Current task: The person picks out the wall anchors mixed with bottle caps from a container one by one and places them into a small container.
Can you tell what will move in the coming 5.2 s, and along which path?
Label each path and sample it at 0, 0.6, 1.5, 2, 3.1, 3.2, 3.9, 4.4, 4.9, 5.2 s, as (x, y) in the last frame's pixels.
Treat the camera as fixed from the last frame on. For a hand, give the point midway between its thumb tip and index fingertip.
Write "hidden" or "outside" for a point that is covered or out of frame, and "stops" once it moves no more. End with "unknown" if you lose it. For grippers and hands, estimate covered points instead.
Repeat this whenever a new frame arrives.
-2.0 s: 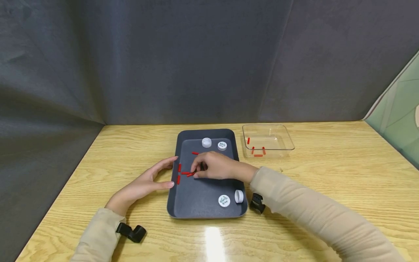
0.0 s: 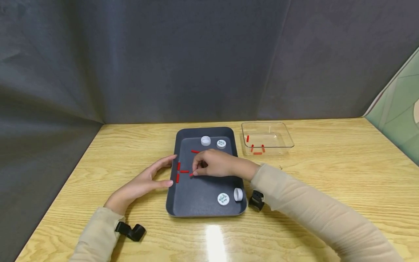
red plastic wall anchor: (192, 175) (202, 166) (233, 148) (251, 141) (257, 139) (256, 139) (258, 149) (258, 149) hidden hidden
right hand: (199, 174) (210, 167) (240, 149) (257, 142) (264, 140) (264, 141) (263, 141) (259, 138) (246, 138) (236, 141)

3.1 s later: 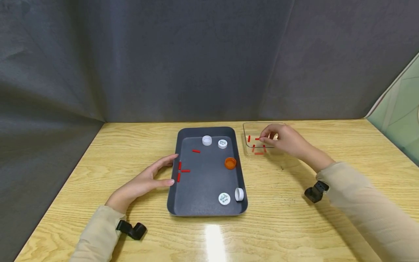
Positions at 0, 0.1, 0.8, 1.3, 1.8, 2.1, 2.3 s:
red plastic wall anchor: (258, 139) (258, 140) (259, 149) (259, 149) hidden hidden hidden
right hand: (266, 140) (265, 141) (264, 141) (260, 138) (247, 138) (237, 141) (232, 142)

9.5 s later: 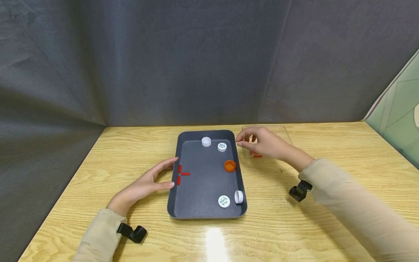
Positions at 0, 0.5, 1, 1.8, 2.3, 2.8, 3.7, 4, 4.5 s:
red plastic wall anchor: (186, 174) (186, 174) (186, 174) (186, 174) (184, 175) (183, 177) (187, 173) (193, 169) (203, 168)
right hand: (242, 144) (220, 151) (204, 160) (194, 174) (192, 177) (192, 178) (196, 172) (202, 169) (210, 169)

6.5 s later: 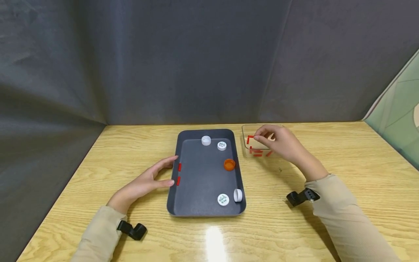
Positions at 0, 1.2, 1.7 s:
red plastic wall anchor: (251, 136) (259, 148) (259, 148)

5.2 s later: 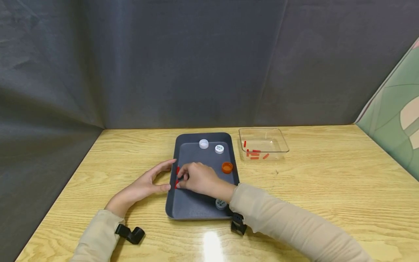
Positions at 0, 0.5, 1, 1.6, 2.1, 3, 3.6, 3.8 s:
red plastic wall anchor: (177, 184) (177, 183) (177, 183) (183, 180) (196, 172) (226, 155) (240, 145) (244, 143)
right hand: (182, 183) (181, 185) (182, 185) (187, 184) (201, 175) (230, 158) (244, 148) (249, 146)

